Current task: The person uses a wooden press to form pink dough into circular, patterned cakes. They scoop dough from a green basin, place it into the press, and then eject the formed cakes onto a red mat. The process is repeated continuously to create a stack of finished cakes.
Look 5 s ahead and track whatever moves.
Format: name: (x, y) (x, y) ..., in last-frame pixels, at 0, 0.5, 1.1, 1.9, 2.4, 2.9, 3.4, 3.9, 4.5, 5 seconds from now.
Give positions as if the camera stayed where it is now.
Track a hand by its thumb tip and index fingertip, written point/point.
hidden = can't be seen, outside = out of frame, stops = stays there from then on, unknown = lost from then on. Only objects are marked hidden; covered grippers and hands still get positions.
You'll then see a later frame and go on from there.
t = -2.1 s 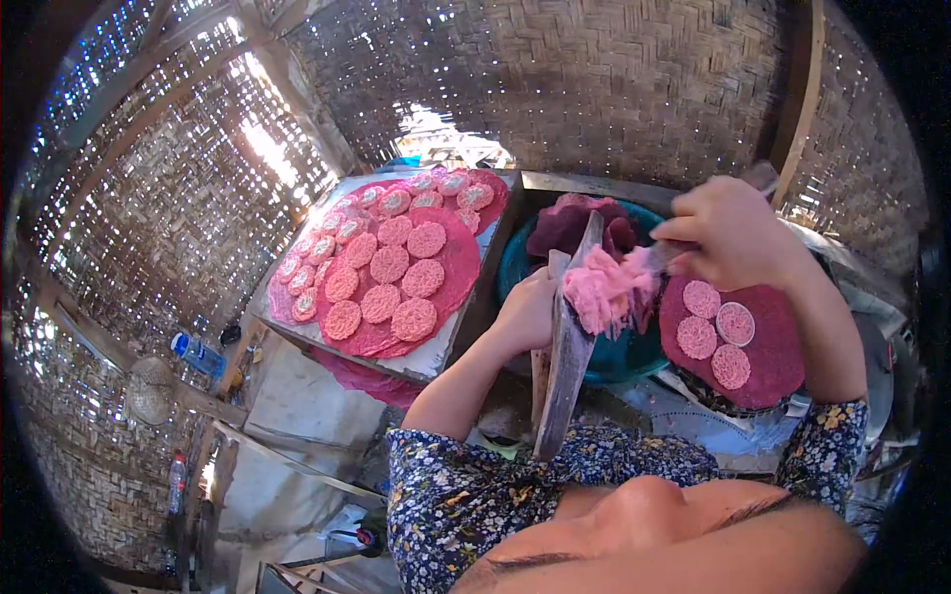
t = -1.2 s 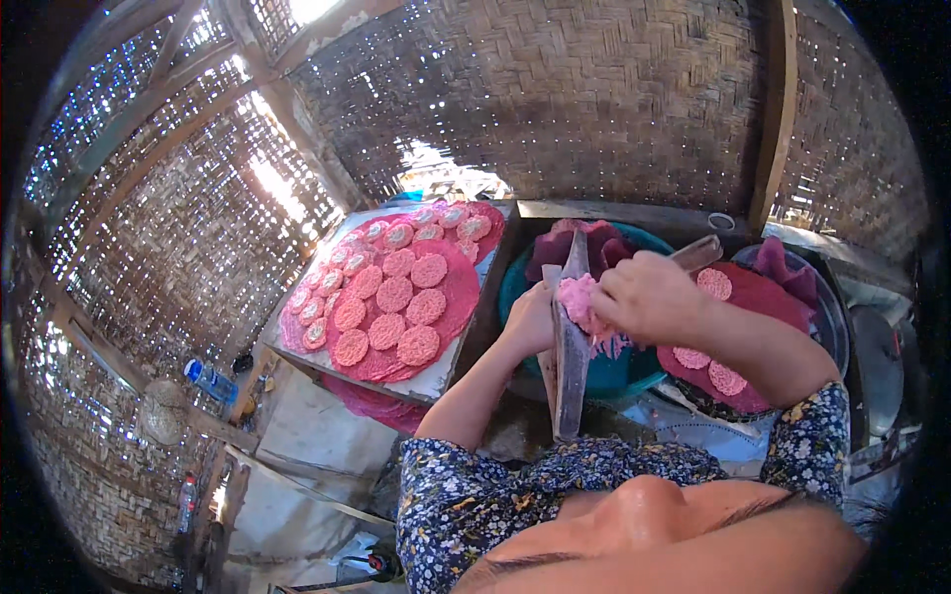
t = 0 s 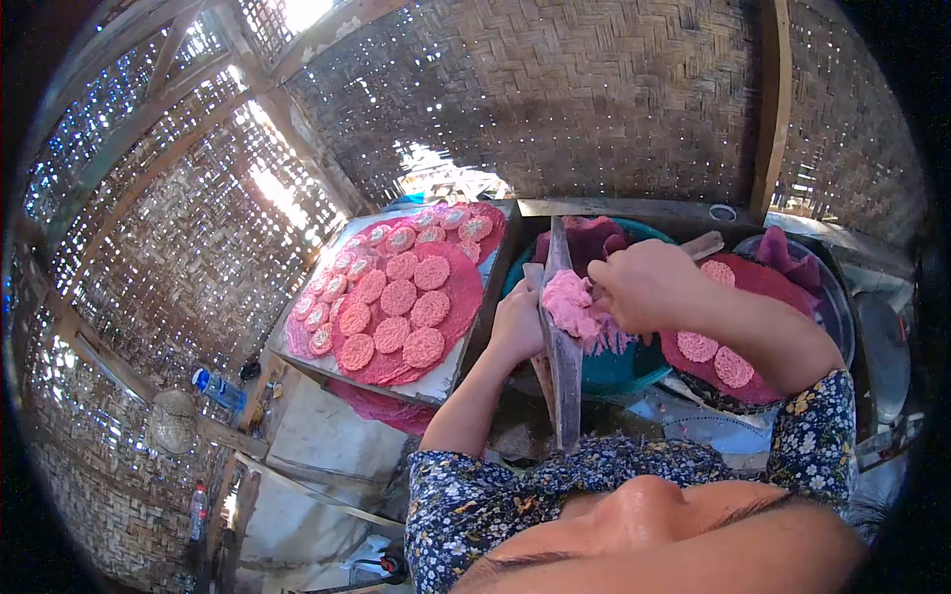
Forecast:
dark wooden press base with metal cylinder: (562, 312) (494, 283) (567, 287) (486, 271) (457, 277) (613, 314) (710, 316) (751, 297) (759, 307) (730, 303)
light wooden plunger with white piston: (541, 356) (552, 342) (596, 329) (547, 327) (572, 355) (739, 318) (810, 308) (793, 267) (800, 261) (748, 280)
flat wooden dough spatula: (661, 267) (641, 211) (627, 246) (621, 306) hidden hidden hidden (571, 333) stops
lump of pink dough: (569, 301) (502, 261) (569, 266) (585, 280) hidden hidden hidden hidden hidden hidden
left hand: (568, 320)/(559, 291) (535, 290)/(531, 269) (561, 266)/(559, 246) (505, 272)/(502, 258) (486, 323)/(487, 266) (637, 330)/(630, 272) (719, 340)/(722, 303) (759, 323)/(764, 275) (744, 205)/(752, 157) (658, 209)/(682, 211)
right hand: (606, 305)/(617, 285) (646, 251)/(648, 238) (628, 275)/(638, 254) (626, 328)/(630, 316) (648, 309)/(554, 362) (742, 325)/(724, 310) (791, 343)/(821, 262) (781, 331)/(803, 259) (832, 343)/(775, 346) (790, 320)/(763, 332)

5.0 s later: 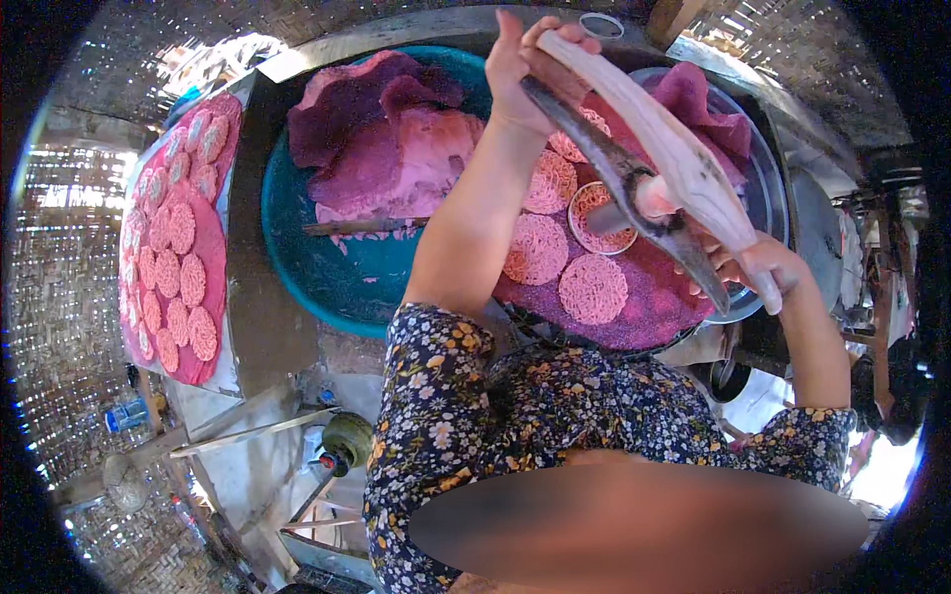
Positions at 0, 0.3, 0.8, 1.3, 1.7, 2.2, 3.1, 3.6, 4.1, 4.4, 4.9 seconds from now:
dark wooden press base with metal cylinder: (639, 199) (649, 203) (639, 210) (620, 212) (317, 323) (293, 349) (290, 331) (307, 315) (484, 291) (618, 274) (554, 266)
light wooden plunger with white piston: (681, 166) (686, 174) (678, 183) (640, 144) (250, 347) (232, 390) (231, 366) (250, 345) (459, 220) (686, 256) (596, 238)
white ring mold: (603, 218) (603, 218) (603, 218) (603, 218) (579, 217) (599, 212) (524, 257) stops
round tray with red mat: (609, 230) (609, 230) (609, 230) (609, 230) (609, 230) (609, 230) (590, 218) (580, 207) (556, 215) stops
left hand: (493, 16)/(543, 21) (499, 35)/(544, 37) (486, 31)/(540, 47) (612, 174)/(585, 107) (355, 271)/(333, 258) (294, 308)/(291, 302) (292, 290)/(277, 282) (330, 266)/(321, 253) (486, 221)/(472, 187) (557, 225)/(594, 110) (421, 101)/(497, 73)
right hand: (747, 262)/(693, 235) (753, 274)/(702, 229) (737, 287)/(692, 233) (734, 293)/(660, 195) (618, 194)/(629, 194) (648, 207)/(656, 207) (709, 222)/(714, 211) (669, 287)/(666, 277) (652, 365)/(627, 316) (703, 369)/(624, 327) (654, 288)/(606, 297)

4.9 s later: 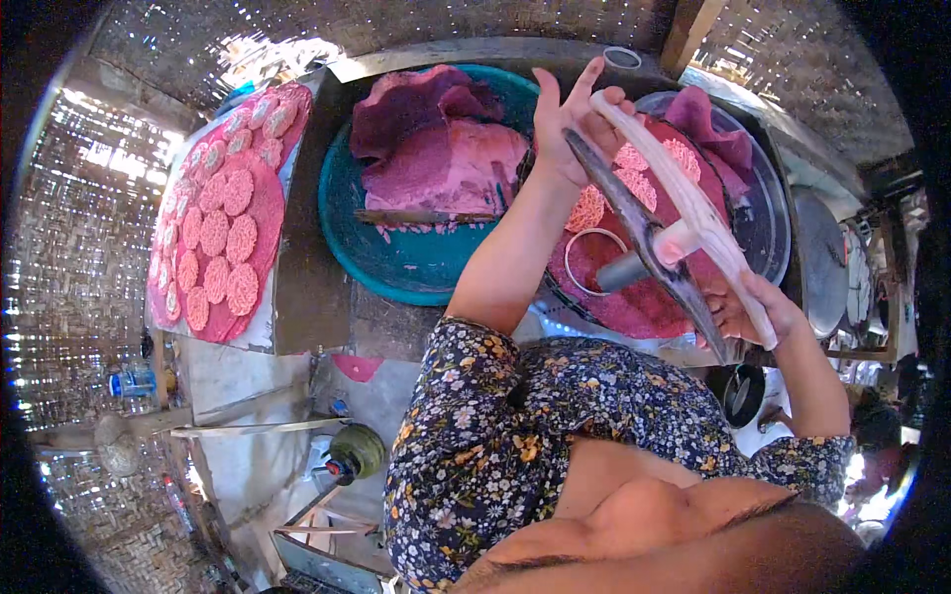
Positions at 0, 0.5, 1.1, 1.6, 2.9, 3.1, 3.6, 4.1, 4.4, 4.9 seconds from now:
dark wooden press base with metal cylinder: (654, 248) (601, 234) (615, 249) (611, 252) (388, 286) (385, 285) (386, 292) (385, 295) (378, 296) (401, 286)
light wooden plunger with white piston: (695, 220) (631, 206) (647, 233) (642, 234) (335, 290) (332, 289) (333, 285) (332, 286) (326, 282) (351, 276)
white ring mold: (597, 261) (597, 261) (597, 261) (597, 261) (585, 269) (579, 268) (652, 262) (637, 257) (646, 260) (657, 247)
left hand: (532, 71)/(601, 59) (454, 89)/(518, 65) (492, 108)/(549, 103) (488, 109)/(545, 106) (383, 255)/(389, 249) (379, 260)/(385, 253) (382, 258)/(385, 252) (397, 259)/(392, 252) (400, 267)/(386, 257) (392, 260)/(406, 249)
right hand: (748, 274)/(693, 293) (686, 262)/(653, 269) (699, 293)/(670, 265) (690, 301)/(673, 272) (621, 254)/(631, 255) (618, 256)/(629, 257) (688, 257)/(694, 261) (672, 252)/(680, 260) (675, 252)/(683, 259) (680, 237)/(689, 241)

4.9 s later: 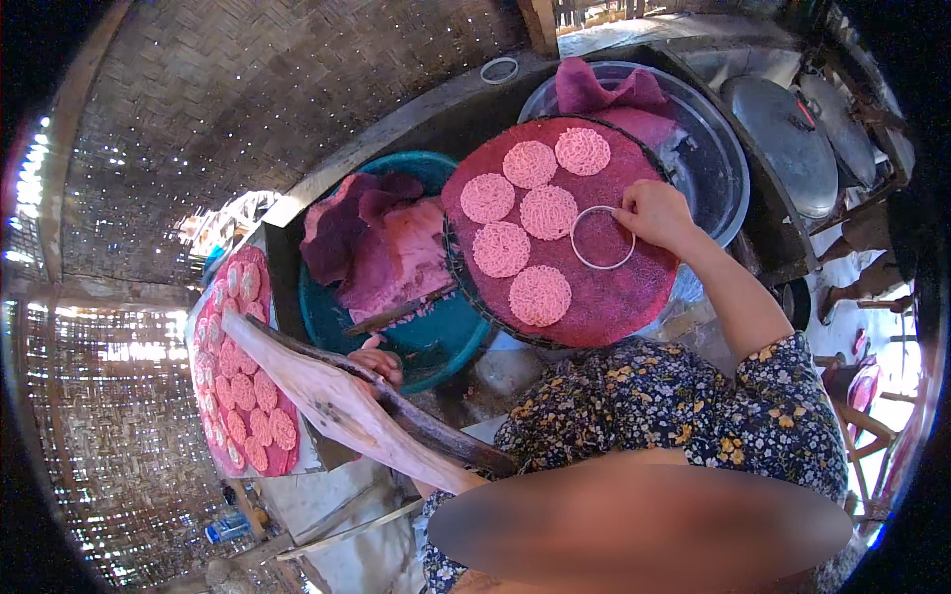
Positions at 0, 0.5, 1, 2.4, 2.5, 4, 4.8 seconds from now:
dark wooden press base with metal cylinder: (383, 395) (470, 283) (617, 208) (612, 212) (613, 203) (587, 89) (294, 450)
light wooden plunger with white piston: (342, 404) (498, 243) (628, 174) (623, 183) (627, 176) (637, 92) (263, 245)
white ring mold: (603, 238) (584, 265) stops
left hand: (365, 381)/(376, 363) (502, 262)/(464, 229) (433, 105)/(488, 71) (472, 130)/(517, 114) (564, 150)/(585, 148) (547, 86)/(528, 82) (333, 447)/(301, 410)
right hand: (620, 215)/(633, 213) (595, 302)/(557, 285) (693, 182)/(678, 234) (685, 204)/(699, 229) (689, 204)/(697, 228) (607, 35)/outside (247, 46)/outside

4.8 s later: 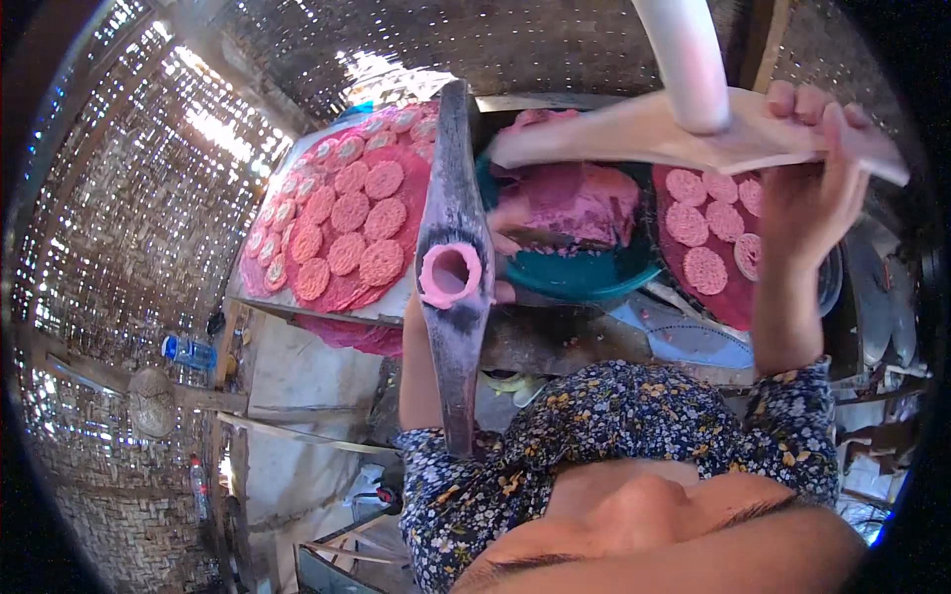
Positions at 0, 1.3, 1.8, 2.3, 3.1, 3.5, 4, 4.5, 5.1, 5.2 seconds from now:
dark wooden press base with metal cylinder: (452, 272) (346, 366) (348, 361) (346, 351) (525, 240) (531, 223) (523, 210) (540, 220) (498, 205) (489, 202)
light wooden plunger with white piston: (706, 131) (470, 339) (471, 333) (473, 329) (563, 277) (574, 272) (562, 266) (573, 275) (550, 284) (543, 281)
flat wooden dough spatula: (572, 249) (662, 276) (653, 220) (650, 253) (668, 194) (634, 118) (655, 113) (678, 152) (648, 137) (647, 167)
lump of pink dough: hidden hidden hidden hidden (572, 211) (525, 187) (516, 184) (548, 204) (504, 184) (493, 186)
left hand: (495, 289)/(494, 242) (377, 373)/(382, 347) (388, 366)/(387, 340) (388, 360)/(384, 331) (542, 247)/(533, 205) (555, 238)/(537, 199) (537, 222)/(528, 191) (559, 245)/(544, 207) (531, 199)/(534, 184) (532, 199)/(532, 182)
right hand: (801, 122)/(813, 104) (634, 261)/(634, 258) (621, 233)/(611, 216) (622, 265)/(622, 263) (703, 194)/(674, 192) (598, 196)/(589, 171) (680, 133)/(661, 91) (621, 214)/(604, 195) (664, 163)/(657, 122) (675, 187)/(666, 147)

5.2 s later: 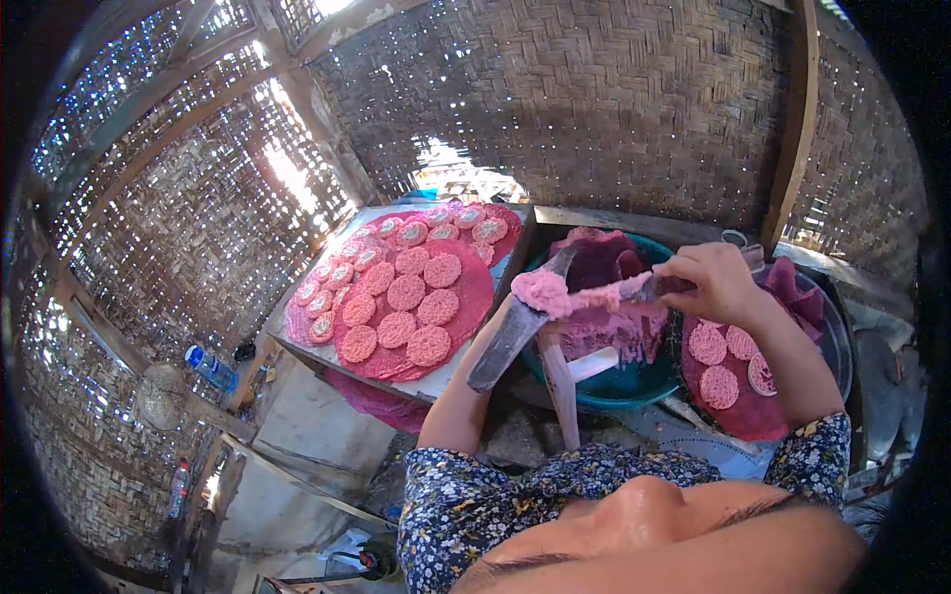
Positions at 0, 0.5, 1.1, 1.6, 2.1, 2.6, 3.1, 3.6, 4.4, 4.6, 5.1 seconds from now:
dark wooden press base with metal cylinder: (530, 304) (584, 323) (559, 306) (595, 304) (591, 301) (556, 292) (567, 318) (422, 285) (689, 344) (722, 357) (763, 323)
light wooden plunger with white piston: (565, 371) (561, 379) (602, 357) (620, 348) (613, 352) (584, 362) (586, 356) (549, 334) (800, 341) (791, 334) (803, 312)
flat wooden dough spatula: (654, 285) (680, 283) (620, 278) (645, 275) (632, 271) (642, 288) (633, 299) (615, 321) (589, 350) (583, 356) (583, 356)
lump of pink dough: (542, 291) (589, 313) (559, 283) (591, 282) (586, 261) (595, 265) (574, 285) hidden hidden hidden hidden
left hand: (564, 305)/(565, 293) (581, 332)/(573, 309) (580, 297)/(576, 272) (587, 294)/(585, 278) (597, 308)/(592, 288) (579, 291)/(583, 276) (565, 315)/(556, 303) (458, 315)/(458, 279) (697, 377)/(707, 338) (729, 385)/(742, 344) (767, 360)/(781, 312)
right hand: (671, 299)/(667, 271) (637, 321)/(639, 301) (640, 296)/(637, 288) (652, 296)/(661, 276) (633, 287)/(642, 267) (643, 305)/(654, 288) (640, 314)/(646, 297) (633, 334)/(608, 351) (775, 387)/(811, 295) (772, 416)/(806, 341) (819, 391)/(798, 330)

